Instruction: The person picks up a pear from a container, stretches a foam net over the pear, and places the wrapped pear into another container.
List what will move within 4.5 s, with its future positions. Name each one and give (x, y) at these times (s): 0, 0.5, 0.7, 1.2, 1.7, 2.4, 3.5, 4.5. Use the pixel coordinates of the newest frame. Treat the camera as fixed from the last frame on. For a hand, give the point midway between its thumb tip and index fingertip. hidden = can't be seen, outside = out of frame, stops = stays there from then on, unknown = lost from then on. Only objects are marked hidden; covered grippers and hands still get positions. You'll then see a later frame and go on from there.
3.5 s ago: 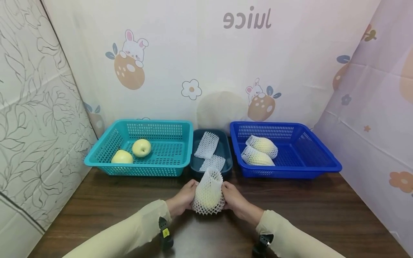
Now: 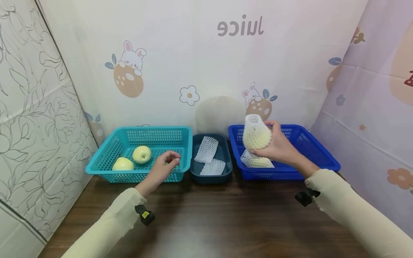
yellow pear in white foam net: (257, 135) (281, 138) (283, 145) (284, 156) (280, 161) (288, 156) stops
left hand: (186, 160) (184, 168) (184, 169) (185, 170) (185, 170) (185, 170) (185, 170) (156, 156)
right hand: (265, 138) (291, 141) (294, 147) (294, 156) (291, 162) (282, 152) (251, 171) (251, 172)

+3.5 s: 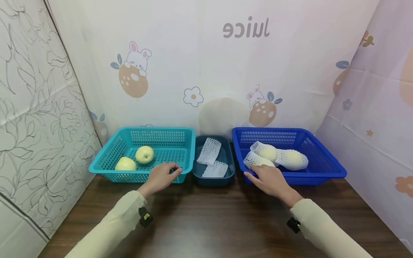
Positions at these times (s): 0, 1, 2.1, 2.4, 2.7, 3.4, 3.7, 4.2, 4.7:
yellow pear: (125, 166) (125, 166) (130, 162) (129, 161) (128, 157) (136, 146) (150, 147) (173, 152) (198, 162)
left hand: (187, 172) (158, 157) (134, 165) (135, 165) (134, 157) (144, 143) (159, 145) (183, 149) (207, 160)
right hand: (254, 174) (255, 175) (254, 175) (254, 175) (254, 175) (254, 174) (253, 171) (231, 162) (211, 162)

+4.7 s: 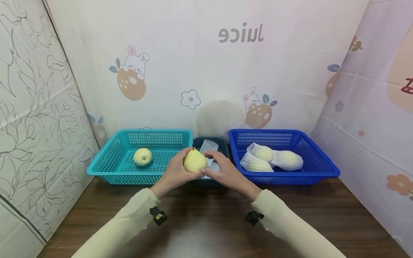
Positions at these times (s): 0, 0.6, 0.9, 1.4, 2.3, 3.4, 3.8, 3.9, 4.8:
yellow pear: (195, 162) (206, 173) (209, 183) (211, 193) (211, 198) stops
left hand: (204, 161) (216, 174) (220, 185) (220, 196) (218, 199) stops
right hand: (208, 162) (210, 172) (213, 183) (214, 193) (217, 176) unknown

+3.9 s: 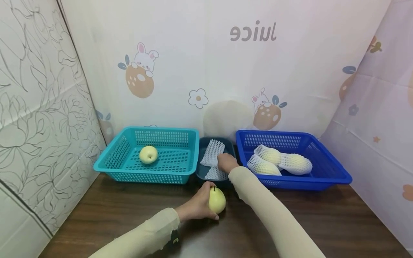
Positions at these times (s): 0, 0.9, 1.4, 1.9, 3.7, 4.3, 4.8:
white foam net: (216, 172) (221, 165) (223, 161) (222, 160) (221, 182) (217, 177) (217, 182)
left hand: (223, 202) (224, 203) (223, 203) (221, 192) (219, 170) (212, 170) (212, 178)
right hand: (227, 165) (231, 151) (237, 148) (241, 148) (222, 172) (229, 168) (227, 177)

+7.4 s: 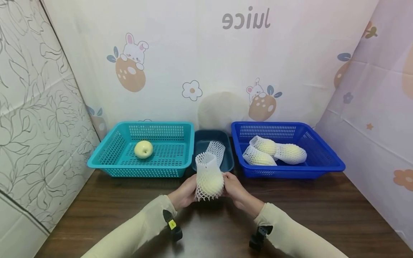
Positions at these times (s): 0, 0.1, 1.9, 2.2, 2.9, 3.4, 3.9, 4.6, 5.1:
yellow pear: (211, 183) (211, 182) (209, 180) (208, 180) (226, 155) (265, 131) (289, 140) (290, 155) (285, 157)
white foam net: (209, 177) (209, 176) (208, 175) (207, 175) (224, 150) (262, 127) (286, 137) (287, 153) (281, 156)
left hand: (213, 173) (212, 172) (212, 171) (211, 172) (212, 171) (185, 152) (186, 160) (187, 162) (190, 168)
right hand: (225, 178) (225, 177) (215, 175) (212, 177) (229, 153) (268, 130) (297, 142) (297, 156) (292, 158)

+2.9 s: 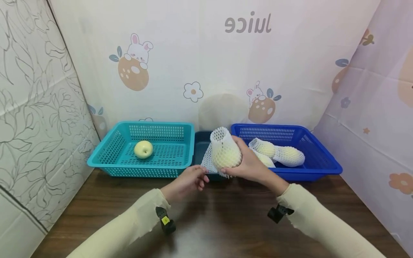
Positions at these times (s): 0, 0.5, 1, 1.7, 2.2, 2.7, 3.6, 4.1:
yellow pear: (227, 156) (265, 133) (289, 142) (289, 156) (284, 159) (284, 159) (287, 161) (287, 161)
white foam net: (225, 150) (263, 128) (286, 139) (286, 155) (280, 158) (282, 158) (285, 160) (285, 160)
left hand: (212, 171) (186, 152) (187, 160) (187, 162) (191, 169) stops
right hand: (231, 153) (269, 132) (296, 144) (296, 158) (291, 160) (287, 156) (253, 166) (252, 170)

